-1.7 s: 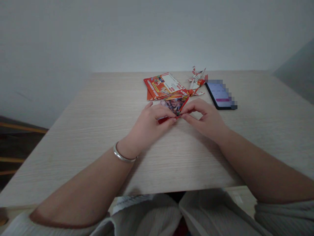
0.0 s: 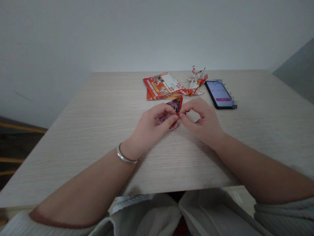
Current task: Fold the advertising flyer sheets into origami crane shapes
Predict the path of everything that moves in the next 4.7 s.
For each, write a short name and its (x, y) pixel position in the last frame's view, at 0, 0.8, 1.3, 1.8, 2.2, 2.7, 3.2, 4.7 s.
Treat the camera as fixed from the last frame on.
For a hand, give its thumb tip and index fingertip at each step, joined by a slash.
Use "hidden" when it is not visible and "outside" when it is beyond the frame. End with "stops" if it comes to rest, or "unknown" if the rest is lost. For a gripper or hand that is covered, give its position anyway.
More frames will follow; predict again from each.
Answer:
folded colorful flyer sheet: (173, 110) (174, 110) (172, 109) (173, 111) (173, 109) (168, 106) (167, 109) (169, 125)
left hand: (178, 117)/(176, 119) (176, 118)/(177, 120) (171, 103)/(164, 106) (171, 107)/(164, 97) (183, 138)/(175, 91) (174, 113)/(169, 106) (177, 112)/(172, 109) (164, 106)/(160, 113)
right hand: (181, 114)/(182, 120) (179, 116)/(180, 120) (179, 119)/(183, 109) (181, 114)/(181, 112) (182, 110)/(183, 112) (177, 118)/(182, 105) (176, 115)/(182, 111) (174, 116)/(179, 124)

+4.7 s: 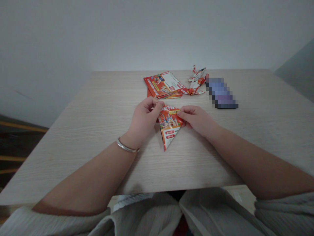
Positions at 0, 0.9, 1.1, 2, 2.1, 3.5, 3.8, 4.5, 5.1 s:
folded colorful flyer sheet: (170, 123) (174, 120) (175, 121) (175, 120) (176, 119) (174, 110) (175, 108) (175, 97) (174, 98)
left hand: (165, 103)/(160, 110) (168, 108)/(168, 107) (173, 114)/(171, 105) (173, 118)/(173, 103) (172, 118)/(173, 105) (170, 112)/(169, 104) (169, 110)/(169, 110) (168, 105)/(168, 106) (165, 111)/(164, 95)
right hand: (174, 113)/(180, 121) (176, 128)/(169, 113) (174, 126)/(170, 107) (174, 120)/(170, 107) (176, 119)/(170, 105) (177, 112)/(179, 107) (177, 110)/(180, 110) (180, 105)/(180, 109) (179, 107)/(182, 111)

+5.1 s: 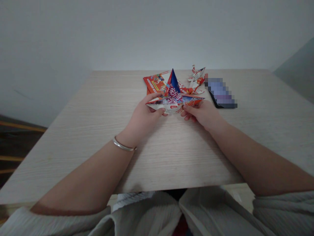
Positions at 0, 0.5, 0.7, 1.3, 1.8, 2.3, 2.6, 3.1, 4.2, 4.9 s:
folded colorful flyer sheet: (174, 97) (172, 101) (172, 102) (175, 105) (176, 108) (174, 110) (171, 110) (167, 109) (166, 107) (171, 110)
left hand: (165, 111)/(164, 94) (161, 103)/(165, 102) (159, 107)/(164, 96) (172, 119)/(175, 108) (173, 118)/(174, 104) (173, 119)/(172, 98) (173, 120)/(171, 100) (179, 117)/(153, 80) (177, 114)/(145, 75) (173, 117)/(177, 95)
right hand: (179, 106)/(182, 110) (178, 111)/(180, 115) (182, 103)/(188, 105) (180, 109)/(184, 105) (180, 113)/(182, 105) (178, 115)/(179, 106) (178, 115)/(178, 106) (178, 115)/(183, 113) (175, 112)/(171, 113) (180, 109)/(173, 109)

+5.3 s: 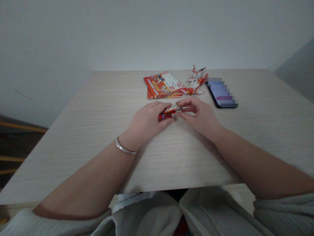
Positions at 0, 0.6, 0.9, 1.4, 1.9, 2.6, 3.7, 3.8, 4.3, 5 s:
folded colorful flyer sheet: (171, 111) (172, 109) (172, 110) (174, 111) (174, 112) (175, 112) (175, 112) (175, 111) (176, 110) (174, 106)
left hand: (172, 119)/(171, 108) (173, 115)/(175, 103) (175, 112)/(176, 103) (173, 111)/(174, 108) (171, 110)/(173, 111) (173, 113)/(172, 114) (172, 113)/(170, 115) (171, 113)/(171, 114) (171, 113)/(171, 114) (169, 107)/(169, 108)
right hand: (177, 114)/(177, 108) (180, 111)/(176, 107) (180, 111)/(175, 106) (179, 111)/(176, 111) (178, 114)/(177, 111) (178, 113)/(178, 115) (179, 113)/(179, 117) (179, 113)/(179, 117) (181, 114)/(180, 116) (183, 107)/(185, 111)

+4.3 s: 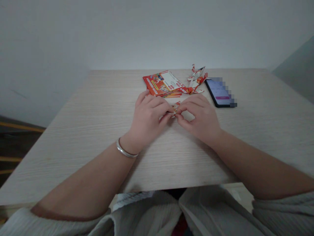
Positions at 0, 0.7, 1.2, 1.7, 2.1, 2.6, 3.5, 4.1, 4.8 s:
folded colorful flyer sheet: (175, 110) (174, 105) (177, 99) (173, 103) (174, 107) (174, 107) (174, 105) (173, 108) (176, 112)
left hand: (170, 113)/(170, 114) (168, 107)/(168, 107) (167, 105)/(168, 104) (162, 103)/(158, 97) (170, 107)/(167, 103) (174, 110)/(170, 108) (178, 117)/(173, 110) (181, 124)/(176, 117) (176, 119)/(178, 119)
right hand: (180, 114)/(180, 116) (182, 107)/(184, 111) (183, 100)/(181, 102) (179, 108)/(181, 109) (181, 105)/(180, 107) (175, 111)/(177, 110) (172, 119)/(173, 111) (172, 125)/(172, 117) (170, 122)/(173, 120)

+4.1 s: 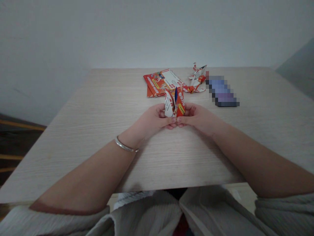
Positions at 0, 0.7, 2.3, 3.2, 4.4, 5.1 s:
folded colorful flyer sheet: (175, 106) (177, 109) (175, 106) (178, 111) (178, 115) (179, 111)
left hand: (183, 121)/(177, 115) (178, 116)/(180, 116) (174, 109)/(176, 103) (174, 110)/(179, 99) (178, 112)/(176, 111) (170, 105)/(169, 105)
right hand: (173, 123)/(174, 115) (171, 120)/(174, 117) (175, 113)/(179, 112) (179, 109)/(181, 105) (180, 111)/(180, 113) (174, 118)/(173, 107)

